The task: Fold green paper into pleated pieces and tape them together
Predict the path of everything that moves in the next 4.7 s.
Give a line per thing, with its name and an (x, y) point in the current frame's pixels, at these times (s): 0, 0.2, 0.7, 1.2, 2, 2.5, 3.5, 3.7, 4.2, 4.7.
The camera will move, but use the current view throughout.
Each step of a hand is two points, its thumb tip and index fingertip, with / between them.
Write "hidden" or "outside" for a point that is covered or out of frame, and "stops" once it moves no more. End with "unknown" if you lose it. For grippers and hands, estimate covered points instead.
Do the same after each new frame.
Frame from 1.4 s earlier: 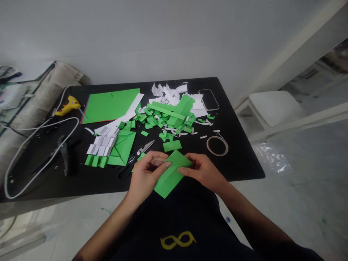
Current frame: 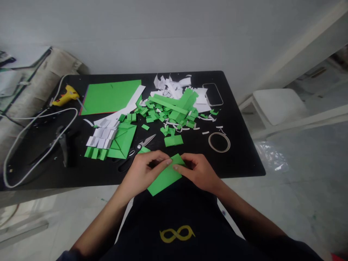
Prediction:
folded green paper sheet: (166, 175) (165, 173) (162, 166) (170, 168) (170, 167) (173, 159) (172, 156) (173, 165) (170, 168) (171, 168)
left hand: (170, 160)/(170, 162) (168, 158)/(168, 162) (162, 152)/(161, 157) (165, 155)/(159, 149) (163, 153)/(162, 153) (168, 166)/(170, 160) (172, 160)/(158, 142) (170, 160)/(168, 148) (169, 157)/(168, 158) (169, 158)/(167, 159)
right hand: (173, 166)/(180, 172) (175, 169)/(181, 173) (178, 169)/(180, 169) (179, 157)/(187, 147) (184, 169)/(174, 167) (177, 168)/(178, 159) (177, 154)/(182, 148) (173, 161)/(171, 152) (172, 160)/(172, 153) (173, 158)/(172, 156)

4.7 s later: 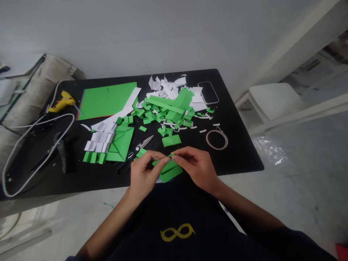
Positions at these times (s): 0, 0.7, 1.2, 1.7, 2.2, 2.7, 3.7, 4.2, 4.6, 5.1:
folded green paper sheet: (169, 168) (169, 169) (169, 172) (171, 168) (172, 170) (173, 171) (174, 175) (174, 175) (167, 176) (173, 182)
left hand: (167, 158)/(166, 160) (165, 158)/(164, 160) (164, 157)/(165, 160) (166, 161)/(167, 156) (168, 163)/(169, 162) (168, 162)/(168, 162) (170, 163)/(171, 166) (172, 164)/(172, 167) (166, 165)/(167, 169) (173, 170)/(174, 174)
right hand: (171, 158)/(170, 156) (171, 159)/(171, 159) (169, 165)/(169, 155) (172, 163)/(171, 160) (173, 163)/(172, 163) (174, 163)/(175, 162) (177, 160)/(175, 166) (174, 166)/(176, 164) (187, 163)/(191, 165) (177, 172)/(178, 173)

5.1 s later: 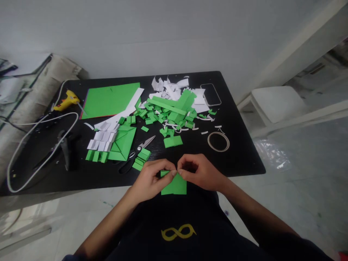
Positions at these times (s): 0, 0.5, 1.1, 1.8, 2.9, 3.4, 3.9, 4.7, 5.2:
folded green paper sheet: (174, 183) (175, 183) (177, 181) (180, 183) (178, 183) (174, 183) (180, 181) (181, 181) (183, 182)
left hand: (175, 171)/(175, 175) (175, 170)/(174, 174) (172, 171)/(172, 175) (162, 174)/(161, 178) (162, 175)/(163, 179) (171, 173)/(171, 177) (166, 170)/(164, 175) (167, 172)/(162, 171) (168, 173)/(165, 172)

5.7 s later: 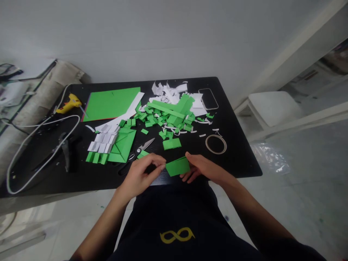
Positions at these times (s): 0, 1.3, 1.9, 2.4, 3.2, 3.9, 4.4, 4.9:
folded green paper sheet: (178, 167) (176, 163) (180, 164) (180, 162) (175, 165) (173, 165) (171, 165) (170, 165)
left hand: (162, 166)/(164, 163) (170, 162)/(169, 160) (165, 158)/(167, 150) (173, 171)/(172, 164) (164, 162)/(162, 167) (167, 161)/(164, 164) (165, 161)/(163, 155) (162, 162)/(163, 157)
right hand: (184, 151)/(179, 170) (182, 165)/(183, 138) (181, 165)/(181, 156) (184, 166)/(185, 160) (187, 151)/(184, 148) (178, 160)/(177, 157) (178, 158)/(179, 148) (181, 156)/(177, 153)

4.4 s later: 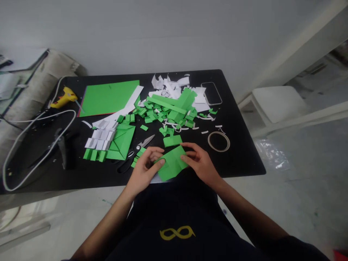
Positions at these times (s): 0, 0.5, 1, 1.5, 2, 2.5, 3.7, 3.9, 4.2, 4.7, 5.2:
folded green paper sheet: (172, 163) (171, 163) (171, 163) (171, 163) (171, 164) (170, 166) (172, 178) (171, 170) (170, 175) (173, 159) (174, 160)
left hand: (166, 159)/(164, 152) (163, 160)/(164, 155) (164, 160)/(166, 158) (166, 161)/(167, 156) (165, 162)/(165, 159) (159, 163)/(159, 162) (157, 164)/(167, 166) (160, 163)/(166, 153) (169, 162)/(169, 165) (171, 168)/(166, 153) (165, 165)/(169, 152)
right hand: (180, 156)/(180, 146) (182, 154)/(179, 151) (183, 152)/(181, 151) (183, 153)/(181, 147) (185, 166)/(178, 149) (180, 164)/(173, 156) (175, 165)/(171, 160) (175, 163)/(174, 163) (172, 163)/(173, 167) (180, 157)/(185, 146) (182, 155)/(179, 144)

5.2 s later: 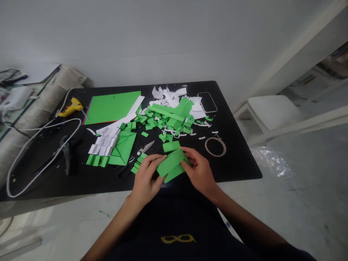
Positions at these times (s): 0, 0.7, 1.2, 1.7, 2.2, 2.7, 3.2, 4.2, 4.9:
folded green paper sheet: (172, 165) (171, 173) (172, 179) (170, 188) (168, 191) (168, 190) (167, 191) (171, 195) (172, 199)
left hand: (164, 170)/(167, 157) (168, 172)/(175, 165) (168, 168)/(171, 167) (167, 173)/(169, 175) (164, 172)/(166, 176) (163, 172)/(164, 176) (163, 170)/(163, 176) (166, 175)/(170, 178) (162, 176)/(166, 182)
right hand: (180, 161)/(177, 149) (180, 162)/(173, 153) (173, 167)/(169, 162) (173, 174)/(167, 167) (172, 176)/(163, 172) (172, 175)/(161, 172) (171, 174)/(164, 171) (172, 177)/(168, 176) (171, 181)/(168, 181)

